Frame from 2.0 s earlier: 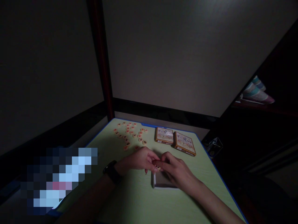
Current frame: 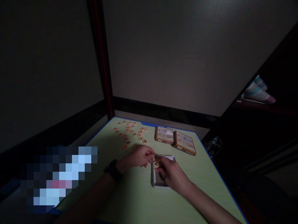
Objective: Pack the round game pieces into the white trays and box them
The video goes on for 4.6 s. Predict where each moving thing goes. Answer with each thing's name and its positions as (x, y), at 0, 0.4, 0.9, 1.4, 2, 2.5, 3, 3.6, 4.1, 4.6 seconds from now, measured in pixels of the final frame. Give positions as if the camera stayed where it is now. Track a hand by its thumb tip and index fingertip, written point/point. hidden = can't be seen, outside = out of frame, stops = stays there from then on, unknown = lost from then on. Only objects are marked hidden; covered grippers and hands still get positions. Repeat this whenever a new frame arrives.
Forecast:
left hand: (154, 157)/(154, 160) (155, 156)/(155, 159) (143, 137)/(145, 135) (128, 129)/(128, 125) (118, 134)/(124, 130) (125, 143)/(132, 138) (119, 131)/(123, 127) (115, 135)/(119, 133) (114, 126)/(115, 119) (129, 150)/(131, 154)
right hand: (160, 168)/(156, 166) (161, 170)/(157, 165) (165, 165)/(163, 161) (172, 153)/(173, 157) (173, 151)/(173, 158) (172, 152)/(173, 160) (172, 152)/(172, 160) (171, 153)/(172, 161) (172, 153)/(172, 160) (173, 151)/(174, 155)

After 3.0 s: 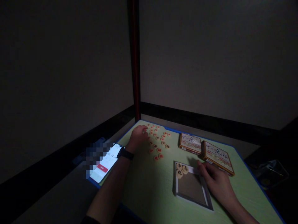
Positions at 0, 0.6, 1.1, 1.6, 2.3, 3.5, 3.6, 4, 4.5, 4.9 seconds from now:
round wooden piece with black character: (167, 146) (167, 146) (167, 146) (167, 146) (168, 147) (190, 179) (190, 181) (186, 178) (185, 180) (184, 181)
left hand: (144, 132)/(148, 129) (140, 136)/(144, 135) (140, 128)/(141, 122) (151, 152)/(153, 156) (152, 151)/(153, 150) (156, 143)/(157, 143) (158, 142)/(159, 142) (181, 150)/(184, 149) (181, 155)/(184, 154) (180, 155)/(184, 154)
right hand: (198, 163)/(199, 173) (197, 164)/(199, 174) (198, 164)/(199, 173) (201, 163)/(201, 168) (169, 149)/(169, 149) (198, 191)/(188, 182) (196, 189)/(191, 184) (198, 188)/(190, 182) (187, 186)/(186, 181) (187, 187)/(185, 183)

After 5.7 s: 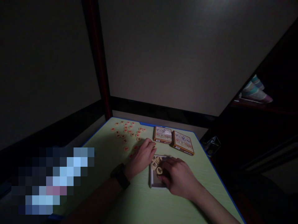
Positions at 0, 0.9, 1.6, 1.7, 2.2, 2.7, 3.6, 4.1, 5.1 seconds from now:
round wooden piece with black character: (154, 147) (156, 147) (162, 165) (162, 165) stops
left hand: (154, 149)/(157, 147) (155, 150)/(158, 145) (158, 157)/(159, 151) (153, 152)/(155, 152) (154, 165)/(155, 160) (153, 169)/(154, 162) (154, 166)/(154, 163) (141, 140)/(144, 138) (133, 160)/(133, 144)
right hand: (161, 177)/(162, 171) (162, 167)/(163, 165) (162, 169)/(161, 165) (162, 170)/(160, 165) (161, 170)/(161, 167) (161, 169)/(161, 168) (161, 168)/(161, 169) (164, 169)/(164, 168) (173, 157)/(171, 157)

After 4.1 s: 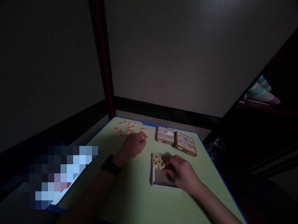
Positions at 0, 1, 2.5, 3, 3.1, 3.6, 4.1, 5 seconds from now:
left hand: (143, 140)/(147, 138) (135, 160)/(136, 144) (119, 140)/(123, 134) (118, 133)/(122, 133) (120, 134)/(122, 134) (127, 137)/(130, 135) (127, 142)/(130, 142) (166, 161)/(169, 157)
right hand: (166, 169)/(166, 168) (175, 158)/(173, 157) (173, 158)/(172, 159) (173, 158)/(171, 159) (173, 158)/(171, 159) (172, 158)/(171, 159) (173, 158)/(171, 159) (170, 160)/(167, 153)

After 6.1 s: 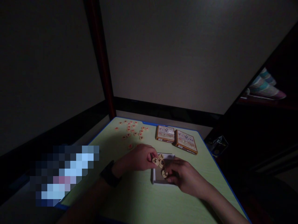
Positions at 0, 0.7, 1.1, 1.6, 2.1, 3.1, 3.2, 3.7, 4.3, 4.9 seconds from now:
round wooden piece with black cross-like character: (164, 174) (158, 171) (157, 171) hidden hidden hidden hidden hidden hidden hidden
round wooden piece with black cross-like character: (155, 161) (154, 164) (155, 164) (157, 166) (157, 171) stops
left hand: (154, 166)/(156, 161) (153, 171)/(155, 166) (153, 171)/(156, 166) (157, 173)/(155, 164) (148, 172)/(151, 173) (146, 165)/(145, 162) (143, 151)/(142, 150) (127, 134)/(131, 134) (129, 148)/(133, 145) (132, 145)/(134, 144)
right hand: (168, 178)/(168, 178) (162, 173)/(160, 176) (162, 170)/(160, 174) (162, 172)/(155, 165) (160, 174)/(153, 171) (162, 169)/(162, 173) (167, 163)/(167, 167) (174, 153)/(176, 160) (173, 154)/(173, 160) (172, 155)/(171, 162)

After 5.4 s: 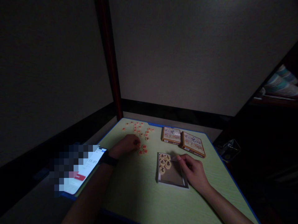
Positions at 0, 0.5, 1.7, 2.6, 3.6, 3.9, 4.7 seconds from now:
round wooden game piece: (146, 138) (146, 138) (146, 138) (147, 136) (141, 133) (139, 133) (174, 169)
round wooden game piece: hidden hidden hidden hidden hidden (133, 130) (150, 142)
left hand: (138, 147)/(140, 146) (139, 142)/(139, 144) (127, 132)/(128, 131) (132, 137)/(133, 135) (128, 141)/(130, 137) (132, 131)/(135, 135) (150, 141)/(153, 142)
right hand: (178, 158)/(177, 164) (178, 158)/(178, 165) (148, 139)/(146, 139) (148, 138)/(146, 136) (142, 137)/(141, 137) (141, 136)/(139, 132) (177, 175)/(172, 174)

